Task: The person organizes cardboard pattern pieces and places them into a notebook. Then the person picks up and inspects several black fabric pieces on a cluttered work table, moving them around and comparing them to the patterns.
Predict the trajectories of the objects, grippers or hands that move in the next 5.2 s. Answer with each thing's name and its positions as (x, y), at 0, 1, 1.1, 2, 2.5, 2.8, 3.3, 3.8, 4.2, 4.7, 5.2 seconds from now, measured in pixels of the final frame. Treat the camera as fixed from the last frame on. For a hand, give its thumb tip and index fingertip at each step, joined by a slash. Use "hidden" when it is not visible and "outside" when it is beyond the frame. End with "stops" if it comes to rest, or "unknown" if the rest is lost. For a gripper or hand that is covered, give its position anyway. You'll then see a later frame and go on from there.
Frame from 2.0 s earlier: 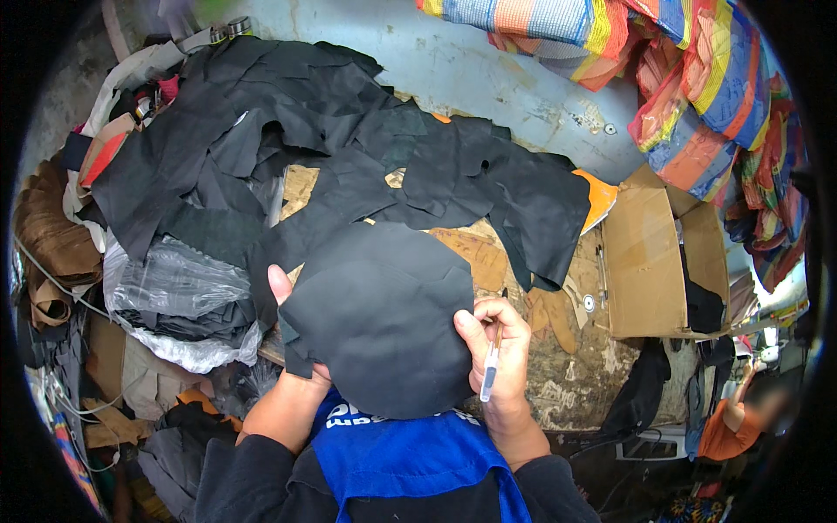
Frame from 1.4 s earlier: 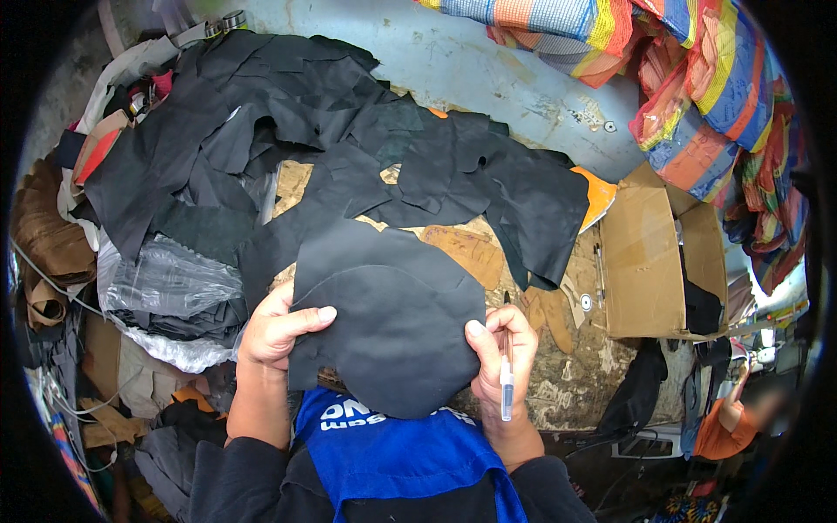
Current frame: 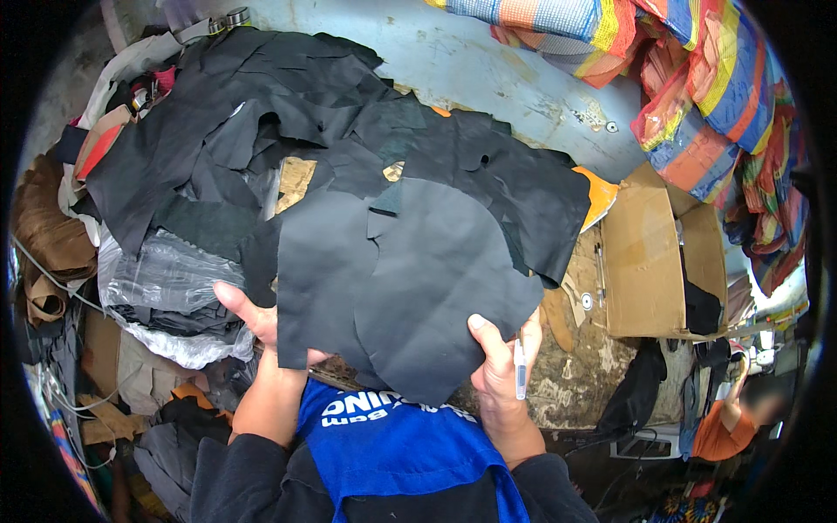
clear ballpoint pen: (519, 366) (479, 230) (476, 209) (538, 126) (649, 265) (593, 274) (477, 259) (412, 339) (441, 285) (417, 340) (478, 275)
rounded black fabric piece: (445, 288) (519, 281) stops
lobed black fabric piece: (320, 275) (366, 305) (365, 303) (369, 306) (370, 263) (365, 269) (359, 294) (313, 258) (288, 259) (285, 260) (304, 234)
long black fabric scrap: (445, 160) (445, 160) (438, 167) (459, 127) (619, 302) hidden (416, 263) (358, 250) (345, 268) (350, 267) (377, 226)
left hand: (208, 292)/(315, 221) (322, 302)/(319, 279) (322, 301)/(314, 274) (326, 299)/(319, 275) (342, 258)/(353, 243) (351, 245)/(376, 240) (344, 250)/(367, 240) (296, 224)/(322, 217) (267, 232)/(286, 223) (260, 240)/(278, 227) (281, 204)/(299, 196)
right hand: (470, 319)/(506, 277) (477, 221)/(496, 215) (466, 205)/(488, 201) (533, 118)/(547, 123) (566, 171)/(606, 160) (514, 239)/(551, 228) (460, 234)/(480, 227) (404, 333)/(410, 314) (436, 290)/(439, 282) (420, 331)/(430, 325) (480, 275)/(482, 266)

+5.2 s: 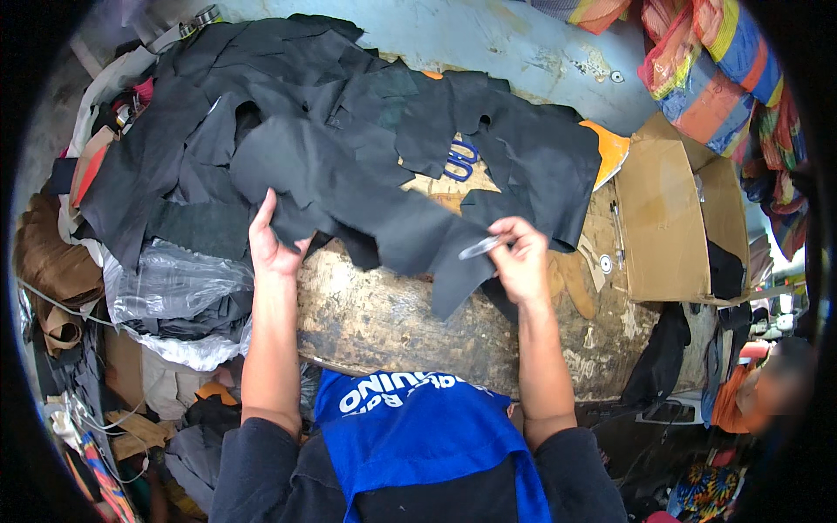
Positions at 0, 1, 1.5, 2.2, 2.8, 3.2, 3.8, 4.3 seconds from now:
clear ballpoint pen: (487, 245) (532, 200) (573, 230) (678, 325) (518, 289) (611, 333) (500, 312) (534, 318)
lobed black fabric piece: (298, 220) (365, 207) (380, 208) (351, 176) stops
long black fabric scrap: (373, 203) (450, 198) stops
large black fabric piece: (552, 170) (552, 170) (547, 161) (577, 134) (424, 214) (416, 235) (430, 272) (455, 279)
left hand: (270, 193)/(289, 181) (327, 229)/(323, 215) (324, 192)/(314, 183) (416, 126)/(463, 115) (345, 153)/(375, 127) (228, 133)/(255, 101) (352, 221)/(364, 208) (395, 311)/(394, 271)
right hand: (488, 244)/(489, 234) (541, 193)/(549, 210) (574, 189)/(585, 190) (636, 247)/(647, 194) (491, 257)/(452, 238) (565, 262)/(566, 237) (489, 297)/(522, 283) (531, 302)/(558, 294)

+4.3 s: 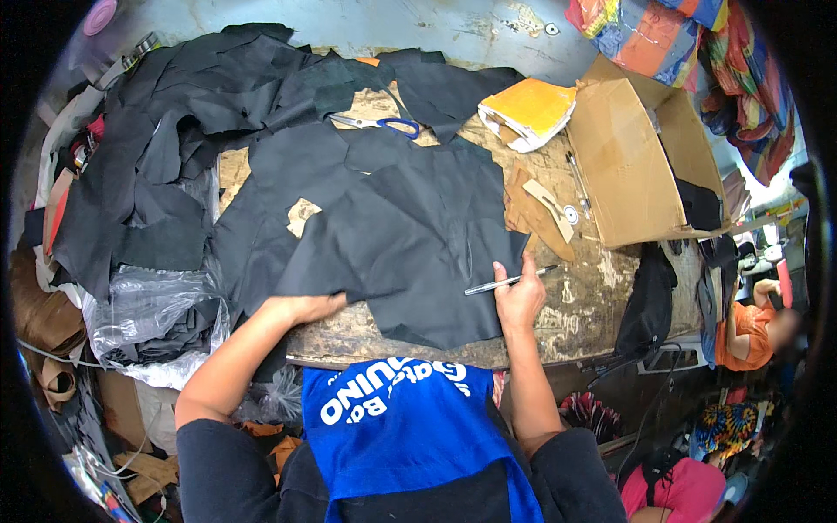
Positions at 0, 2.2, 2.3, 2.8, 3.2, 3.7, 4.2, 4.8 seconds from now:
clear ballpoint pen: (505, 281) (514, 240) (515, 240) (544, 241) (661, 247) (691, 269) (526, 259) (498, 287)
large black fabric piece: (405, 248) (383, 259) (384, 258) (381, 256) (401, 248) (406, 249) (418, 267) (416, 282)
left hand: (359, 296)/(352, 257) (288, 255)/(281, 237) (285, 255)/(281, 239) (266, 246)/(266, 229) (244, 238)/(253, 209) (206, 250)/(208, 209) (301, 257)/(304, 242) (279, 257)/(280, 245)
right hand: (498, 266)/(525, 253) (522, 219)/(534, 228) (523, 220)/(534, 229) (549, 213)/(556, 222) (658, 209)/(662, 221) (692, 225)/(695, 235) (529, 243)/(546, 250) (477, 278)/(502, 275)

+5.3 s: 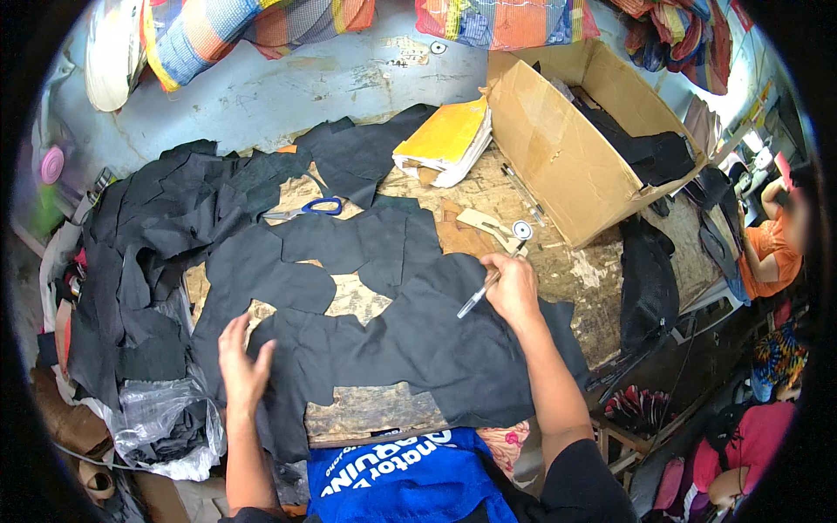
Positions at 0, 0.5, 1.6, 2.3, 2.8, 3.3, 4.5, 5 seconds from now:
clear ballpoint pen: (484, 289) (490, 268) (498, 199) (462, 256) (516, 238) (543, 245) (553, 231) (553, 242)
rounded black fabric piece: (413, 238) (400, 225) stops
long black fabric scrap: (347, 243) (355, 207) (338, 212) stops
large black fabric piece: (412, 346) (412, 346) (421, 359) (414, 352) (416, 354) (413, 356) (400, 366) (392, 365)
wide brown cardboard pattern: (455, 235) (455, 235) (455, 235) (450, 250) (500, 205) (500, 205) (507, 192) (478, 211)
curved tan cardboard pattern: hidden hidden (508, 243) (490, 269) stops
narrow cream cardboard pattern: (490, 229) (490, 229) (522, 220) hidden hidden hidden (475, 222) (475, 222)
left hand: (268, 346)/(246, 315) (370, 237)/(348, 210) (419, 344)/(422, 323) (423, 329)/(435, 316) (412, 335)/(423, 330) (413, 332)/(422, 327) (397, 353)/(395, 354) (394, 354)/(386, 351)
right hand: (492, 266)/(490, 260) (500, 246)/(495, 235) (498, 210)/(508, 188) (460, 264)/(471, 246) (520, 238)/(533, 228) (539, 242)/(546, 228) (555, 223)/(555, 211) (553, 229)/(553, 212)

